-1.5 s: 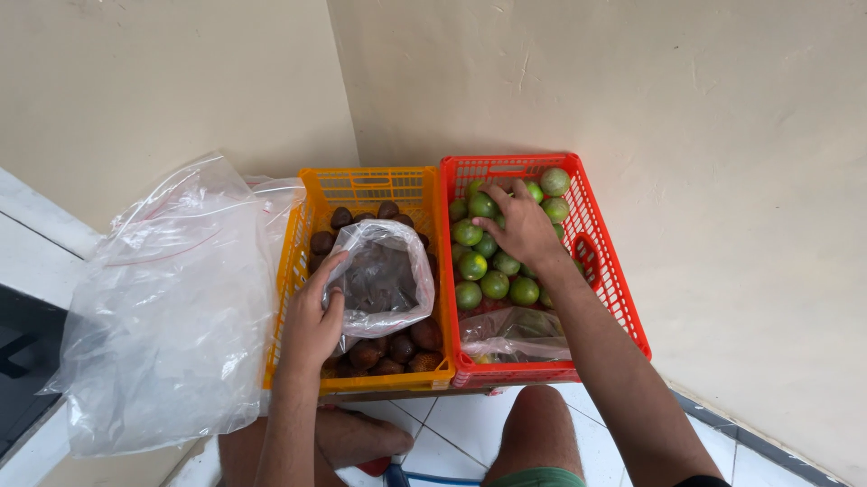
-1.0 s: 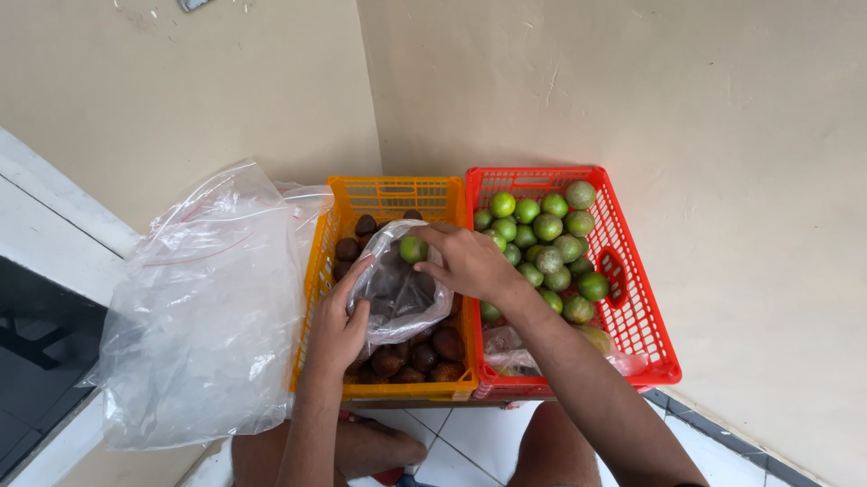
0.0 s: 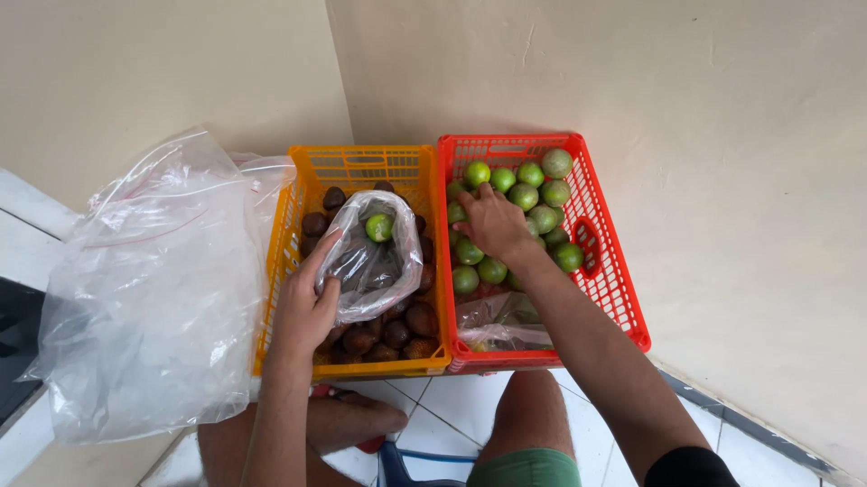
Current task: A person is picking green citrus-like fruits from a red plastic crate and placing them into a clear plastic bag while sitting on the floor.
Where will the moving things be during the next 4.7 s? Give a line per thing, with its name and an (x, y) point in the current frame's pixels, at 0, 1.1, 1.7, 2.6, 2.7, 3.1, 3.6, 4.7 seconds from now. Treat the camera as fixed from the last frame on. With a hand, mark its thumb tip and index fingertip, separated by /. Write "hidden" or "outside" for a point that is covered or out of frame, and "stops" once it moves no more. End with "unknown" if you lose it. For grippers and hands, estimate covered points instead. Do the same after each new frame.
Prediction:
clear plastic zip bag: (370, 256) (371, 258) (362, 260) (363, 253) (362, 253) (361, 254) (352, 255) (371, 251)
bright green lime: (457, 214) (464, 197) (358, 224) stops
green lime with yellow patch: (469, 250) (469, 250) (469, 250) (464, 232) (457, 213) (420, 200) (380, 242) (382, 250)
left hand: (330, 280)/(343, 230) (331, 281)/(341, 230) (327, 281)/(330, 222) (326, 276)/(321, 217) (326, 275)/(321, 216) (323, 276)/(317, 218) (323, 275)/(318, 214) (341, 285)/(330, 220)
right hand: (457, 223)/(462, 198) (460, 214)/(473, 185) (369, 218)/(357, 201) (461, 248)/(457, 219) (454, 229)/(447, 188) (426, 220)/(414, 182) (382, 254)/(381, 223) (467, 191)/(453, 173)

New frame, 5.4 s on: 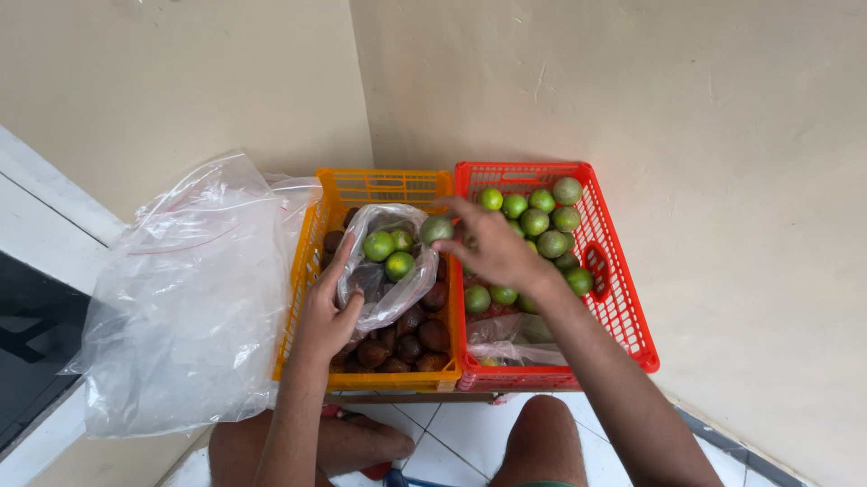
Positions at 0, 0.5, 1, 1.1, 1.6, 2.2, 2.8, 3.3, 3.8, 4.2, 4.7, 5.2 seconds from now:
clear plastic zip bag: (387, 265) (385, 267) (388, 269) (387, 265) (386, 267) (383, 269) (375, 271) (384, 270) (383, 270) (368, 270) (375, 272) (383, 274)
dull green lime: (436, 231) (368, 302) (368, 302) (368, 302) (368, 302) (368, 302) (368, 302) (368, 302) (368, 302) hidden hidden hidden
green lime: (503, 291) (503, 291) (503, 291) (503, 291) (503, 291) (444, 229) (358, 280) stops
darker green lime: hidden hidden hidden hidden hidden hidden hidden hidden (496, 243) (378, 286) (381, 303) (381, 303)
left hand: (358, 295)/(354, 234) (354, 295)/(349, 236) (353, 295)/(350, 237) (352, 293)/(348, 234) (352, 294)/(348, 235) (350, 296)/(346, 235) (347, 294)/(339, 235) (350, 295)/(348, 237) (348, 298)/(343, 239) (341, 293)/(332, 236) (345, 293)/(340, 235) (349, 298)/(348, 239)
right hand: (435, 245)/(434, 206) (434, 223)/(424, 199) (523, 256)/(520, 240) (510, 264)/(509, 250) (512, 275)/(507, 256) (445, 240)/(435, 206) (391, 271)/(379, 248) (486, 264)/(498, 243) (492, 246)/(508, 232) (381, 298)/(371, 266) (393, 292)/(374, 259) (535, 325)/(536, 289)

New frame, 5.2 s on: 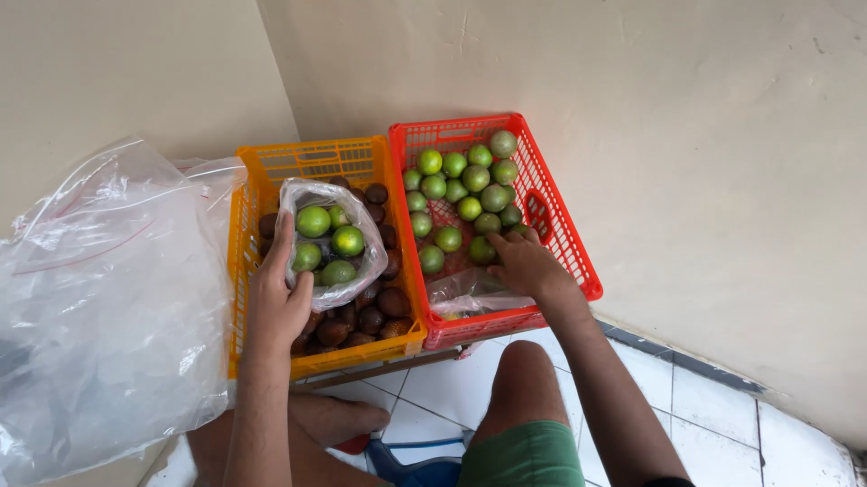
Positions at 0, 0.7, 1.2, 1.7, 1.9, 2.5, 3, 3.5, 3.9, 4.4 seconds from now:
clear plastic zip bag: (332, 242) (323, 244) (326, 240) (328, 237) (327, 237) (324, 240) (321, 241) (329, 243) (330, 228) (479, 192)
bright green lime: (313, 221) (313, 221) (313, 221) (313, 221) (313, 221) (313, 221) (313, 221) (313, 221) (339, 218) hidden
green lime with yellow patch: (348, 241) (348, 241) (348, 241) (348, 241) (348, 241) (348, 241) (348, 241) (348, 241) (359, 241) (482, 196)
left hand: (300, 272)/(287, 211) (296, 278)/(279, 215) (299, 279)/(283, 214) (298, 276)/(285, 211) (297, 277)/(283, 211) (296, 279)/(282, 212) (294, 277)/(278, 209) (290, 268)/(273, 207) (273, 256)/(284, 201) (418, 179)/(429, 146)
right hand: (490, 271)/(486, 237) (484, 268)/(486, 244) (482, 267)/(480, 236) (486, 268)/(483, 243) (487, 267)/(484, 242) (474, 260)/(456, 240) (381, 249)/(371, 223) (361, 199)/(348, 182) (390, 169)/(366, 163) (559, 161)/(534, 150)

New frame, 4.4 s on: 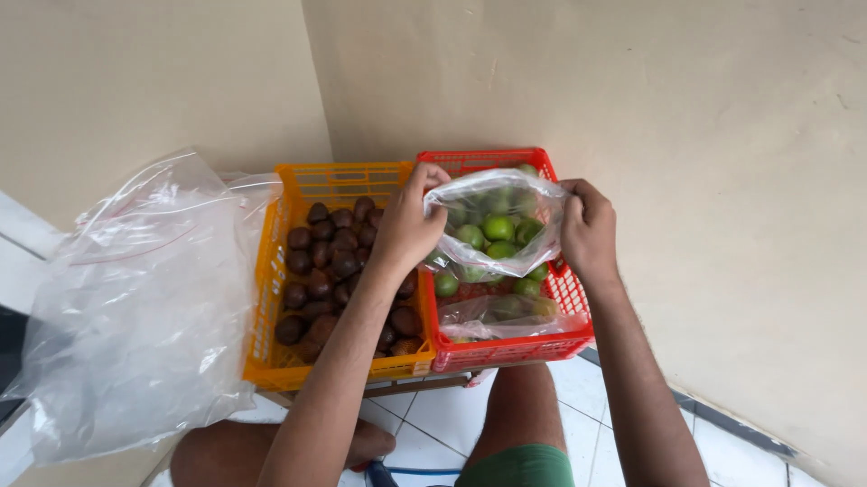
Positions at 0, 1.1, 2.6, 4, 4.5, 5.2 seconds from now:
clear plastic zip bag: (494, 225) (507, 280) (330, 239) (370, 255) (357, 265) (357, 265)
green lime with yellow patch: (499, 229) (518, 282) (336, 239) (376, 270) (373, 283) (373, 289)
left hand: (437, 209)/(449, 179) (466, 257)/(475, 250) (249, 218)/(251, 207) (325, 270)/(330, 262) (310, 273)/(305, 265) (311, 272)/(303, 261)
right hand: (575, 200)/(551, 188) (505, 253)/(501, 225) (388, 202)/(374, 183) (392, 213)/(379, 183) (393, 233)/(371, 204) (389, 233)/(373, 199)

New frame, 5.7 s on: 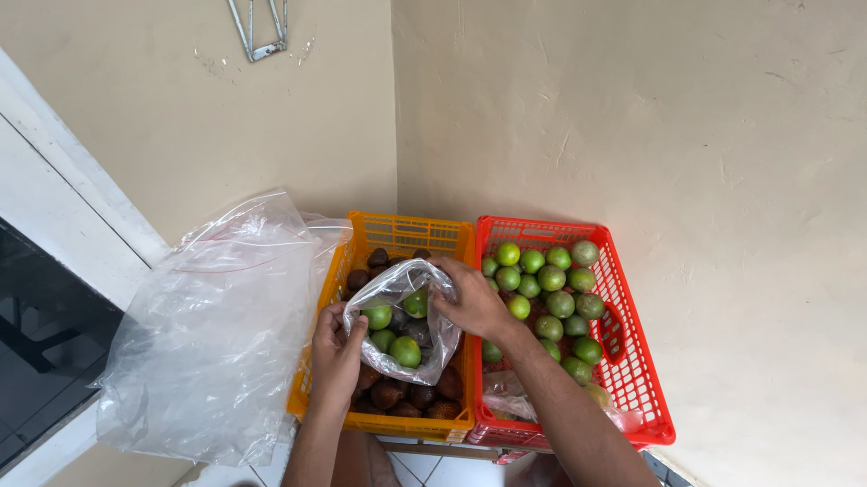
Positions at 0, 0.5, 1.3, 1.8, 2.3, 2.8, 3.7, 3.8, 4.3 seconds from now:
clear plastic zip bag: (402, 321) (403, 319) (402, 312) (410, 312) (409, 332) (394, 326) (395, 315) (396, 304) (396, 308)
left hand: (362, 317)/(356, 308) (363, 317)/(357, 307) (349, 317)/(354, 300) (358, 317)/(353, 304) (354, 326)/(353, 325) (318, 315)/(311, 325) (323, 296)/(328, 301) (333, 287)/(343, 291) (338, 302)/(330, 305)
right hand: (438, 295)/(426, 260) (436, 294)/(426, 259) (432, 285)/(427, 254) (444, 283)/(442, 245) (443, 302)/(437, 271) (479, 294)/(463, 264) (474, 297)/(453, 270) (465, 275)/(446, 250) (449, 285)/(444, 276)

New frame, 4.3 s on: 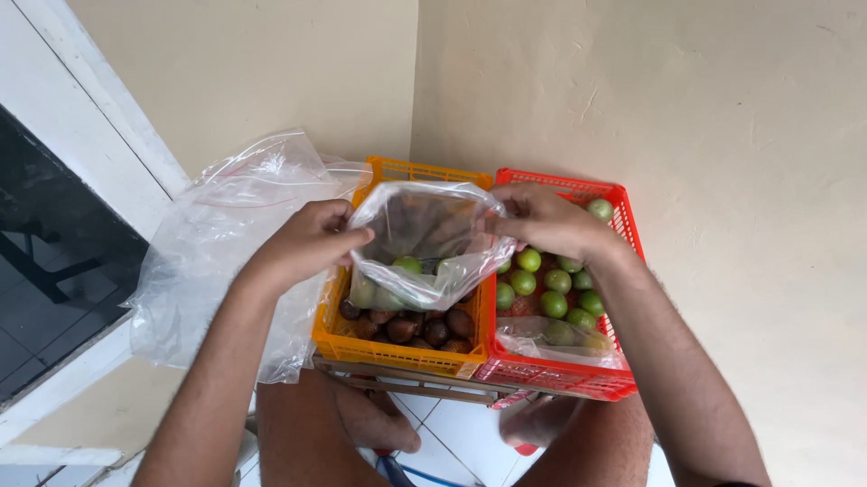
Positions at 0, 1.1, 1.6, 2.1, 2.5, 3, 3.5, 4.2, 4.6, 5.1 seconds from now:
clear plastic zip bag: (424, 248) (411, 256) (416, 246) (416, 245) (417, 258) (408, 257) (419, 251) (411, 260) stops
left hand: (369, 238)/(360, 242) (325, 216)/(313, 227) (309, 207)/(302, 213) (311, 202)/(312, 203) (320, 221)/(310, 222) (268, 201)/(286, 207) (318, 256)/(331, 241) (268, 216)/(267, 250) (265, 219)/(289, 226) (278, 228)/(267, 240)
right hand: (477, 227)/(470, 219) (525, 193)/(501, 176) (539, 183)/(516, 162) (542, 178)/(520, 150) (549, 201)/(514, 170) (535, 204)/(506, 205) (554, 205)/(551, 193) (540, 217)/(540, 200) (547, 213)/(555, 197) (544, 210)/(546, 194)

